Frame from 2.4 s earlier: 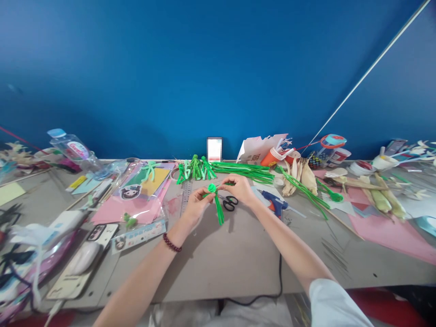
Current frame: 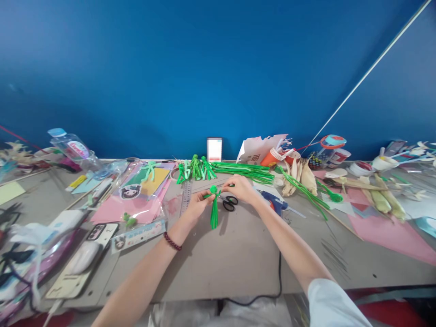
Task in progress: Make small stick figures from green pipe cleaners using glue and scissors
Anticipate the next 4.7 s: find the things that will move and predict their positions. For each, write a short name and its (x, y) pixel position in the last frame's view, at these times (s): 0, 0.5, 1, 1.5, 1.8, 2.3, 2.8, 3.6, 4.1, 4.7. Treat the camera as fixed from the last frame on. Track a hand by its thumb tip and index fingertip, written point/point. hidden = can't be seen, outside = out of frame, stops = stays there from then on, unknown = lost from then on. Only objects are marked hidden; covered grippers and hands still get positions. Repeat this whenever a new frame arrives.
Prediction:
green pipe cleaner stick figure: (215, 203) (208, 196) (214, 202) (209, 196) (215, 195) (211, 197) (212, 202) (211, 201) (212, 202) (207, 198)
left hand: (218, 197)/(214, 198) (207, 189)/(205, 192) (217, 196)/(214, 198) (210, 190)/(207, 190) (206, 188)/(208, 190) (213, 192)/(211, 191) (218, 197)/(217, 196) (216, 194)/(213, 198) (217, 196)/(214, 198) (209, 189)/(207, 191)
right hand: (222, 188)/(222, 192) (213, 194)/(215, 198) (223, 184)/(224, 187) (218, 193)/(219, 195) (223, 186)/(222, 189) (220, 191)/(220, 193) (223, 186)/(223, 188) (221, 187)/(221, 190) (224, 186)/(223, 188) (217, 196)/(219, 201)

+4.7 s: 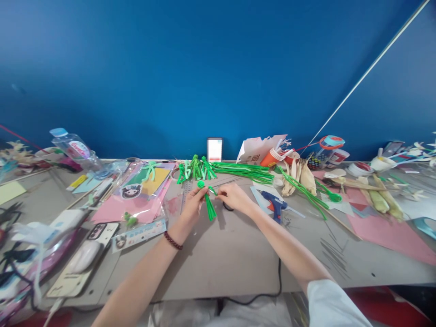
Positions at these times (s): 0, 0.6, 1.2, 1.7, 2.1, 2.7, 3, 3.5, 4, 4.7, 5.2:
green pipe cleaner stick figure: (207, 197) (207, 197) (213, 200) (213, 200) (212, 202) (209, 198) (213, 204) (210, 200) (215, 208) (215, 208) (208, 198)
left hand: (209, 189)/(207, 191) (210, 189)/(207, 192) (215, 192)/(214, 195) (213, 191)/(216, 194) (215, 193)/(214, 194) (211, 190)/(209, 193) (215, 194)/(213, 198) (212, 190)/(209, 194) (219, 197)/(216, 201) (222, 200)/(219, 204) (208, 188)/(205, 192)
right hand: (217, 196)/(220, 201) (221, 194)/(221, 198) (231, 181)/(230, 185) (228, 184)/(228, 187) (227, 185)/(227, 188) (219, 195)/(222, 200) (225, 187)/(225, 190) (222, 199)/(224, 203) (226, 188)/(229, 192) (227, 183)/(229, 187) (218, 197)/(221, 199)

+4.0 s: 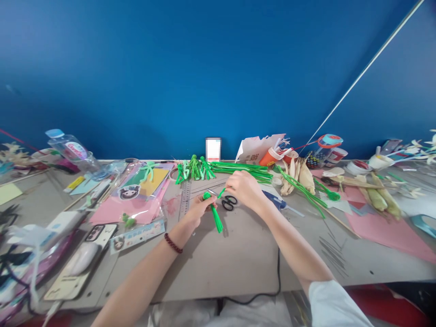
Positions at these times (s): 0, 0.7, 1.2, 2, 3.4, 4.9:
green pipe cleaner stick figure: (213, 208) (213, 208) (206, 198) (214, 201) (204, 193) (215, 202)
left hand: (218, 197)/(214, 201) (220, 200)/(217, 204) (206, 188)/(204, 192) (210, 189)/(215, 192) (200, 186)/(201, 186) (214, 192)/(214, 195)
right hand: (225, 188)/(227, 192) (225, 183)/(227, 187) (216, 197)/(220, 199) (224, 187)/(225, 190) (230, 203)/(232, 202) (233, 204)/(232, 197)

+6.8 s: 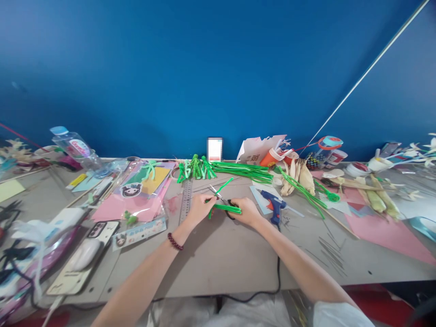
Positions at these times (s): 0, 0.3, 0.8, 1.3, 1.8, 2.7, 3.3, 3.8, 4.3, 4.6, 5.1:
left hand: (216, 198)/(220, 202) (216, 197)/(220, 201) (216, 196)/(219, 201) (214, 193)/(215, 190) (218, 195)/(213, 188) (220, 196)/(217, 194) (223, 199)/(224, 200) (226, 205)/(224, 205) (225, 202)/(224, 204) (225, 201)/(226, 203) (223, 199)/(220, 194)
right hand: (229, 211)/(235, 214) (230, 211)/(235, 215) (231, 209)/(235, 215) (232, 203)/(234, 203) (230, 205)/(232, 206) (232, 200)/(226, 192) (229, 202)/(226, 195) (229, 203)/(226, 197) (227, 201)/(225, 196) (229, 198)/(228, 187) (229, 199)/(227, 198)

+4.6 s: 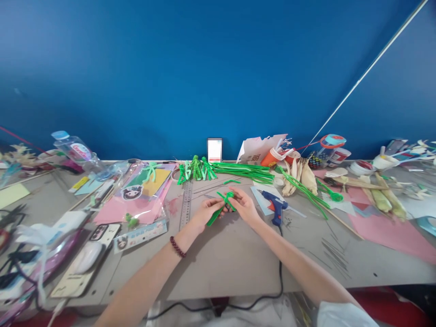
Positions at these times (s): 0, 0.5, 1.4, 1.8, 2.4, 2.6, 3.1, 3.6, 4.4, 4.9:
green pipe cleaner stick figure: (222, 205) (221, 203) (224, 205) (222, 204) (231, 202) stops
left hand: (226, 203)/(227, 204) (224, 201)/(220, 196) (223, 200)/(225, 200) (223, 201)/(222, 198) (213, 199)/(215, 199) (210, 199)/(212, 200) (211, 204)/(211, 205) (213, 204)/(214, 204) (214, 202)/(213, 202) (217, 196)/(215, 200)
right hand: (230, 199)/(229, 188) (229, 200)/(227, 199) (229, 200)/(227, 199) (227, 203)/(225, 200) (231, 196)/(228, 199) (232, 197)/(228, 199) (232, 197)/(227, 200) (229, 199)/(229, 202) (229, 200)/(227, 200) (228, 201)/(230, 191)

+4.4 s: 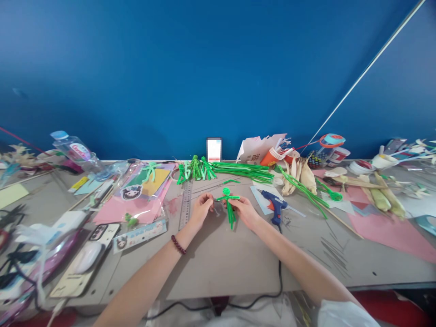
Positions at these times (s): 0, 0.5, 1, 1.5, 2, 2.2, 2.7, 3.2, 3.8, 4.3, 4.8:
left hand: (214, 202)/(213, 202) (216, 196)/(215, 200) (221, 199)/(221, 200) (223, 202)/(223, 198) (226, 204)/(225, 200) (227, 205)/(228, 204) (229, 206)/(232, 211) (230, 211)/(232, 210) (227, 203)/(228, 210) (225, 206)/(224, 200) (227, 208)/(222, 199)
right hand: (228, 200)/(226, 199) (227, 201)/(230, 190) (228, 200)/(230, 187) (228, 200)/(226, 198) (229, 200)/(226, 197) (228, 199)/(229, 198) (229, 198)/(229, 200) (230, 197)/(229, 200) (228, 199)/(227, 199) (225, 203)/(225, 195) (225, 203)/(224, 201)

